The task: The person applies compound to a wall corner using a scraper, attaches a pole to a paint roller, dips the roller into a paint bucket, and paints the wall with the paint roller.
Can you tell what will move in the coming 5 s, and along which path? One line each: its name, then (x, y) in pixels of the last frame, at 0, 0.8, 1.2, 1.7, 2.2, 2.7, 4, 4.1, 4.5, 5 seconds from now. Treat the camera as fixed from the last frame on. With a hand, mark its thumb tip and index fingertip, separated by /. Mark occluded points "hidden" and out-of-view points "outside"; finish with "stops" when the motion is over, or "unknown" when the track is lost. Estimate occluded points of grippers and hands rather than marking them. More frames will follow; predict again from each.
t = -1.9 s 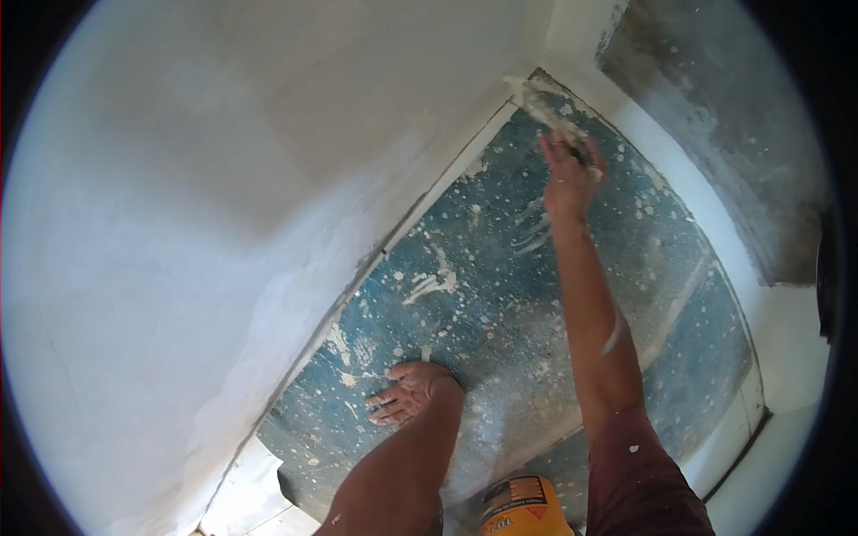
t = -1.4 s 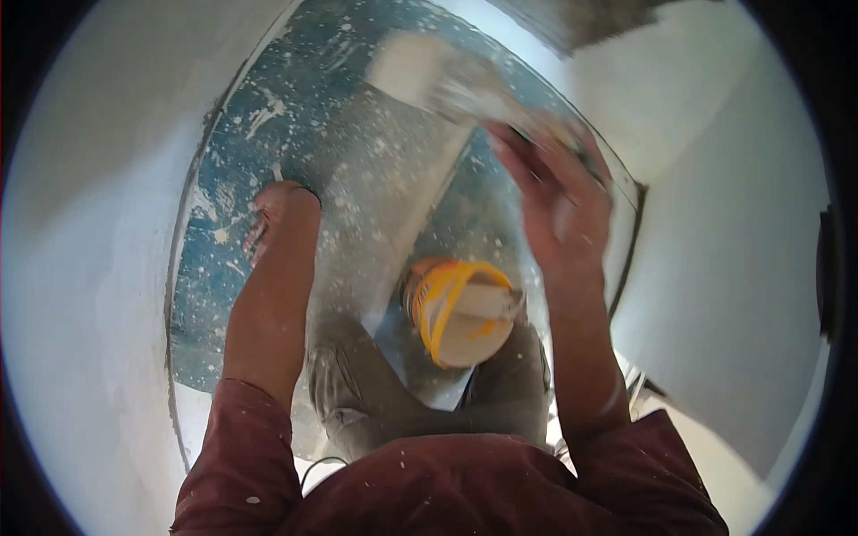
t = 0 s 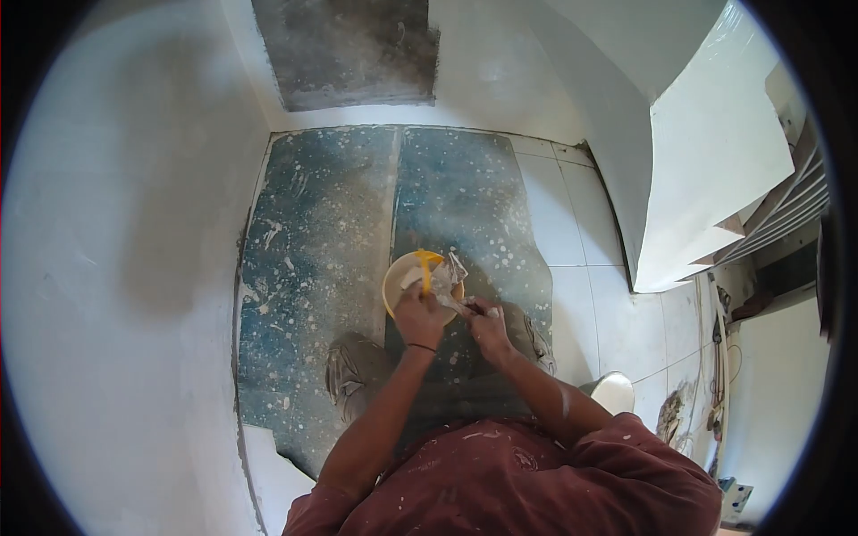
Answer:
paint-covered flat brush: (440, 291) (426, 260) (421, 268) (421, 268) (718, 439) (660, 517) outside stops
small yellow paint bucket: (421, 285) (416, 288) (418, 289) (433, 295) (677, 452) (630, 522) (596, 530) stops
small green pail with white interior: (610, 395) (610, 395) (610, 395) (610, 395) (610, 395) (610, 395) (617, 441) (626, 454) (638, 492) (636, 494)
left hand: (426, 293)/(419, 284) (444, 301)/(434, 285) (444, 308)/(437, 294) (383, 358)/(384, 343) (392, 363)/(386, 351) (369, 355)/(370, 346) (412, 341)/(397, 324) (406, 330)/(394, 319) (423, 371)/(413, 353) (424, 402)/(411, 365)
right hand: (464, 310)/(460, 306) (454, 292)/(458, 285) (453, 301)/(457, 293) (469, 279)/(469, 289) (761, 481)/(755, 477) (671, 527)/(670, 529) (673, 460)/(672, 460) (681, 467)/(681, 468) (676, 500)/(671, 499) (674, 489)/(674, 492)

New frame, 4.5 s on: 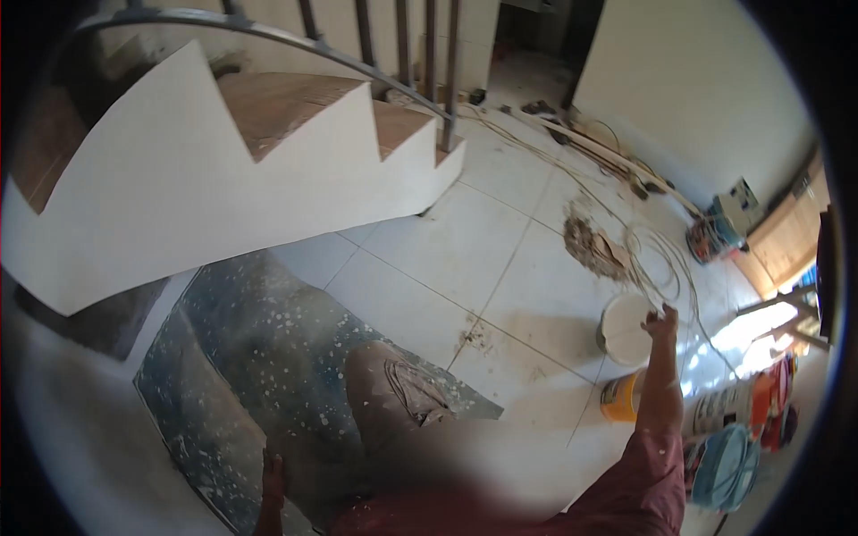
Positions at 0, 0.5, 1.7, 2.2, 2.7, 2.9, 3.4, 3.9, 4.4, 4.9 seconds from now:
left hand: (280, 458)/(275, 449) (297, 478)/(268, 462) unknown
right hand: (667, 302)/(663, 304) (650, 299)/(655, 299) unknown

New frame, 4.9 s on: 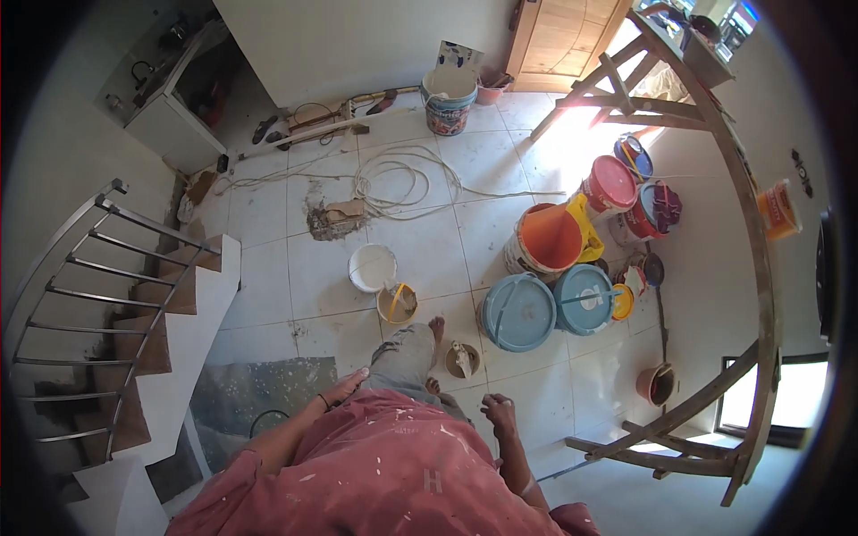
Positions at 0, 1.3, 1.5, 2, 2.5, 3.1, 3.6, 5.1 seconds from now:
paint roller: hidden (444, 97) (444, 97) (444, 97) (458, 65) (503, 10) outside hidden
long white extension pole: (328, 129) (328, 129) (328, 129) (350, 129) (359, 92) (397, 14) outside hidden
left hand: (367, 374)/(368, 367) (376, 106)/(363, 107) (371, 90)/(357, 90) (362, 96)/(356, 97) (373, 40)/(380, 38) (381, 3)/(391, 7) outside unknown
right hand: (486, 396)/(484, 398) (417, 97)/(418, 103) (409, 100)/(408, 110) (402, 95)/(405, 102) (393, 46)/(396, 50) outside outside unknown

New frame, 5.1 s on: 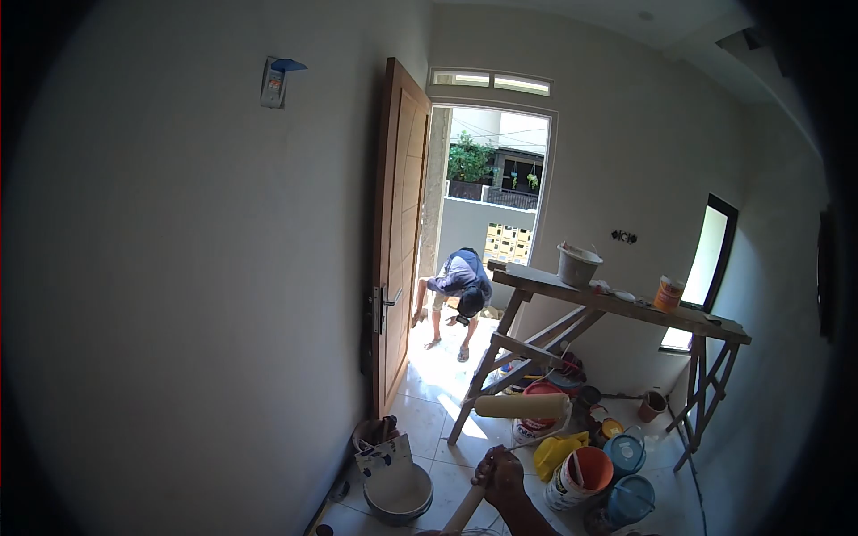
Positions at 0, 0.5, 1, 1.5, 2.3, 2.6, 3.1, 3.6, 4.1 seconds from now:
paint roller: hidden (518, 288) (514, 257) (595, 284) (529, 430) (501, 441) (414, 472) (486, 485) (512, 498)
long white extension pole: hidden (467, 484) (503, 501) outside outside outside outside hidden hidden

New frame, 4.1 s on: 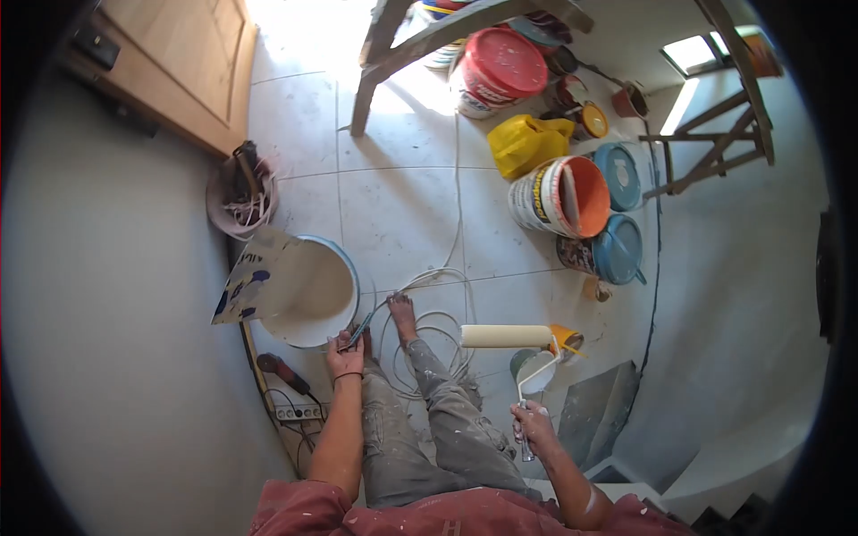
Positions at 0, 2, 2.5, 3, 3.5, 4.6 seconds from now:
paint roller: (507, 336) (605, 493) (642, 466) (667, 444) (695, 386) (650, 325)
large open blue paint bucket: (308, 292) (702, 380) (679, 350) (659, 329) stops
white board with blue print: (257, 276) (735, 375) (707, 347) (683, 327) (687, 321) (687, 321)
left hand: (324, 339)/(330, 336) (730, 370)/(734, 371) unknown
right hand: (512, 408)/(515, 414) (601, 493)/(600, 490) unknown

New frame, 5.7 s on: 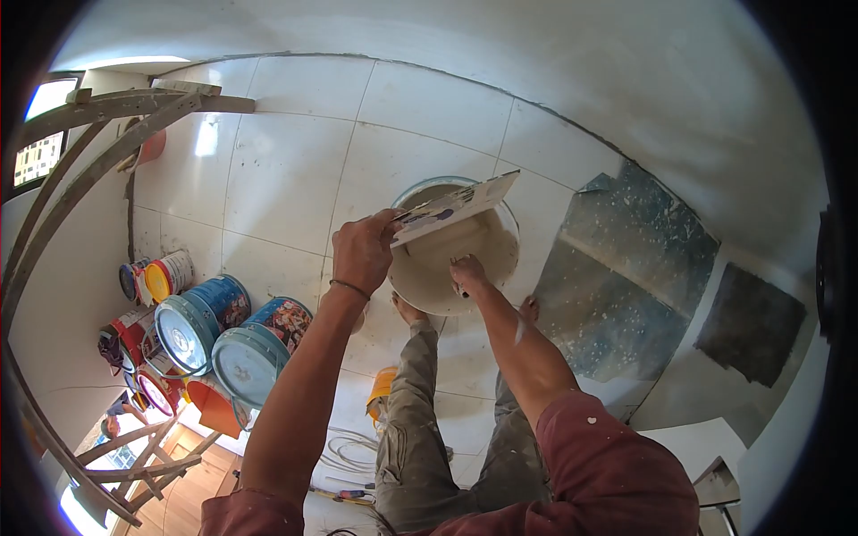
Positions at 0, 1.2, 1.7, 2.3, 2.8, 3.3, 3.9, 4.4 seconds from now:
paint roller: (446, 237) (447, 234) (450, 237) (448, 237) (452, 254) stops
right hand: (456, 283)/(458, 288) (462, 296)/(456, 287) (465, 304)/(465, 302) (462, 306)/(462, 307) (449, 300)/(449, 309) (431, 290)/(429, 296) (479, 307)/(480, 301) (474, 290)/(477, 288)

